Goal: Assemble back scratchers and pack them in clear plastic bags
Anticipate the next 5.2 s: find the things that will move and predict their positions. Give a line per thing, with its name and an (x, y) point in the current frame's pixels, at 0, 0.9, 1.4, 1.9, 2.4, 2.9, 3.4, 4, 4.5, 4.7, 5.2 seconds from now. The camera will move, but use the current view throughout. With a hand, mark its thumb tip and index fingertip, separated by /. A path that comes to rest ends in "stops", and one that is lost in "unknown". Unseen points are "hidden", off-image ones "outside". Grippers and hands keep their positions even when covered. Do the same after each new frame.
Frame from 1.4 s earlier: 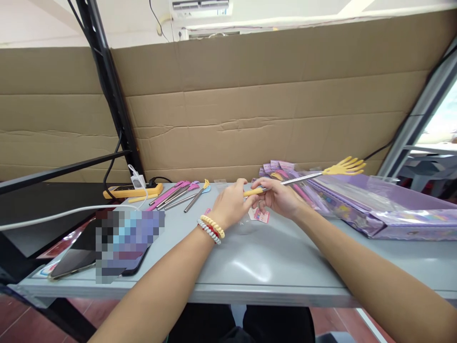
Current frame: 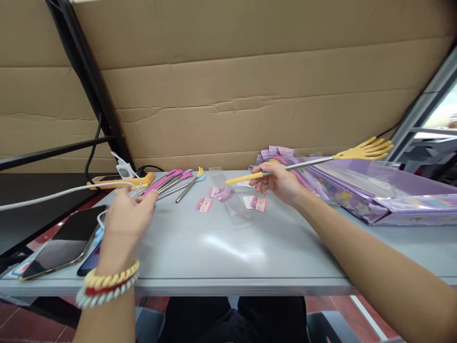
yellow telescopic back scratcher: (308, 163) (293, 166) (279, 171) (279, 174) (266, 170) (257, 172) (254, 169) (282, 168) (283, 183) (283, 184) (281, 189)
right hand: (260, 169)/(254, 173) (261, 162)/(256, 173) (274, 163)/(269, 170) (272, 169)/(267, 175) (267, 162)/(258, 171) (272, 162)/(274, 165) (269, 161)/(269, 164) (305, 123)/(295, 143) (280, 110)/(283, 141) (274, 115)/(284, 146) (265, 138)/(284, 157)

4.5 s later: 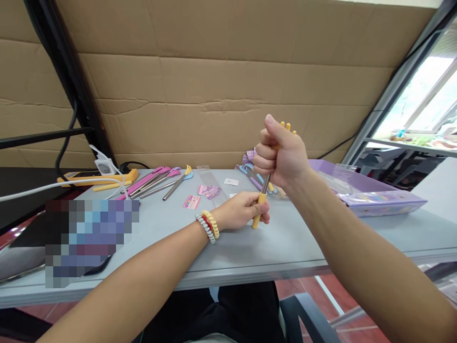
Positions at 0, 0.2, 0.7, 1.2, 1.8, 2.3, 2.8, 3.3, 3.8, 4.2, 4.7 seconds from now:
yellow telescopic back scratcher: (267, 179) (267, 180) (266, 185) (268, 187) (266, 187) (242, 166) (217, 174) (220, 175) (220, 175) (208, 160) (207, 163)
left hand: (273, 205)/(267, 214) (273, 207)/(266, 216) (272, 207)/(265, 219) (273, 206)/(267, 218) (273, 204)/(266, 216) (244, 179)/(244, 182) (212, 177)/(208, 185) (210, 184)/(215, 186) (207, 183)/(214, 180) (210, 170)/(211, 172) (203, 167)/(209, 170)
right hand: (266, 114)/(268, 142) (261, 117)/(269, 146) (253, 138)/(268, 156) (249, 160)/(271, 160) (252, 158)/(272, 163) (251, 141)/(248, 147) (239, 184)/(240, 182) (238, 193)/(238, 185) (236, 183)/(242, 170) (236, 184)/(239, 174) (235, 193)/(237, 190)

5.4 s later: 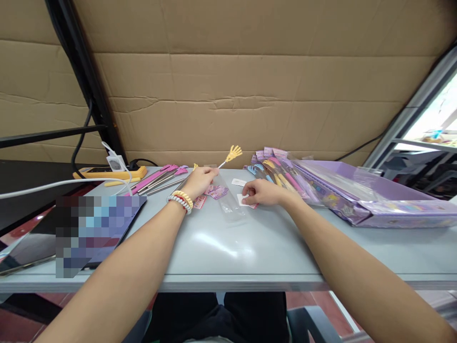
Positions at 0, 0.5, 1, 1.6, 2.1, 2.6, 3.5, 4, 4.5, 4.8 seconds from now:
yellow telescopic back scratcher: (218, 168) (221, 177) (221, 176) (230, 178) (239, 159) (267, 157) (225, 166) (259, 153) (274, 160) (269, 160)
left hand: (220, 170)/(218, 179) (215, 183)/(217, 185) (217, 183)/(216, 184) (224, 183)/(228, 181) (212, 164)/(213, 166) (200, 164)/(204, 164) (226, 167)/(223, 170) (192, 160)/(193, 165) (188, 165)/(190, 168) (186, 165)/(188, 169)
right hand: (243, 203)/(246, 200) (239, 194)/(245, 193) (224, 201)/(237, 205) (241, 164)/(248, 177) (287, 139)/(288, 149) (377, 143)/(369, 149) (248, 160)/(249, 169) (364, 139)/(354, 144) (413, 151)/(396, 152) (403, 152)/(385, 151)

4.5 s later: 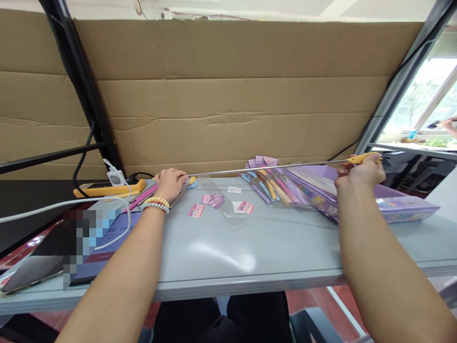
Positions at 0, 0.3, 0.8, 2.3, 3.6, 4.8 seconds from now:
yellow telescopic back scratcher: (264, 168) (259, 168) (220, 178) (248, 165) (258, 165) (260, 162)
left hand: (185, 176)/(187, 179) (184, 176)/(186, 180) (220, 178)/(220, 183) (193, 171)/(196, 172) (179, 172)/(181, 173) (175, 167)/(177, 169)
right hand: (379, 155)/(366, 156) (372, 156)/(357, 156) (245, 165)/(242, 175) (346, 151)/(333, 156) (372, 158)/(356, 160) (377, 147)/(354, 156)

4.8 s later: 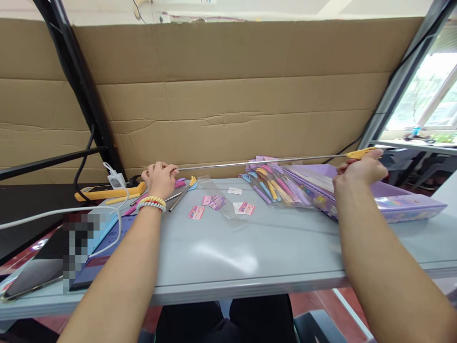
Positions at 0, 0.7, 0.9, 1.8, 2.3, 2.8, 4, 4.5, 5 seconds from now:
yellow telescopic back scratcher: (260, 162) (223, 182) (224, 183) (272, 178) (248, 202) (248, 206) (249, 189) stops
long clear plastic bag: (224, 204) (224, 204) (224, 204) (224, 204) (222, 202) (220, 199) (203, 144) (194, 138) (189, 153)
left hand: (175, 169)/(177, 171) (223, 182)/(223, 185) (226, 184)/(225, 189) (219, 190)/(219, 191) (229, 208)/(218, 212) (230, 205)/(219, 210) (224, 180)/(220, 175) (224, 175)/(220, 175) (229, 181)/(226, 176)
right hand: (379, 144)/(356, 155) (238, 174)/(241, 184) (239, 180)/(240, 182) (267, 154)/(267, 169) (238, 220)/(252, 214) (243, 222)/(251, 217) (235, 190)/(244, 196) (238, 183)/(243, 196) (239, 182)/(241, 193)

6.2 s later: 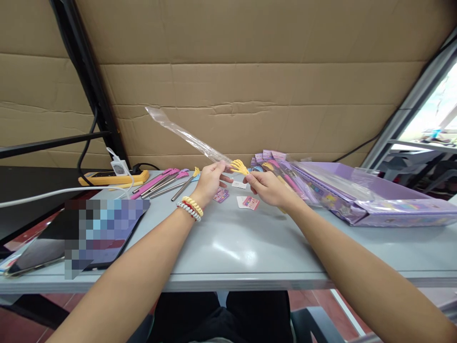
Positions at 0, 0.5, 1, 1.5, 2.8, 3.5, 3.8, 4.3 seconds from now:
yellow telescopic back scratcher: (256, 182) (256, 182) (254, 182) (253, 181) (244, 178) (229, 171) (226, 169) (218, 168)
long clear plastic bag: (190, 139) (198, 152) (184, 146) (178, 143) (164, 112) (177, 144) (192, 148) (197, 158)
left hand: (226, 159)/(233, 169) (233, 167)/(237, 176) (221, 155)/(221, 160) (222, 155)/(225, 163) (229, 159)/(230, 166) (232, 167)/(229, 172) (245, 188)/(243, 190) (213, 154)/(211, 161)
right hand: (245, 175)/(245, 187) (244, 177)/(246, 189) (244, 179)/(245, 189) (245, 178)/(245, 188) (240, 178)/(246, 192) (241, 176)/(241, 178) (238, 178)/(241, 186) (242, 190)/(236, 179)

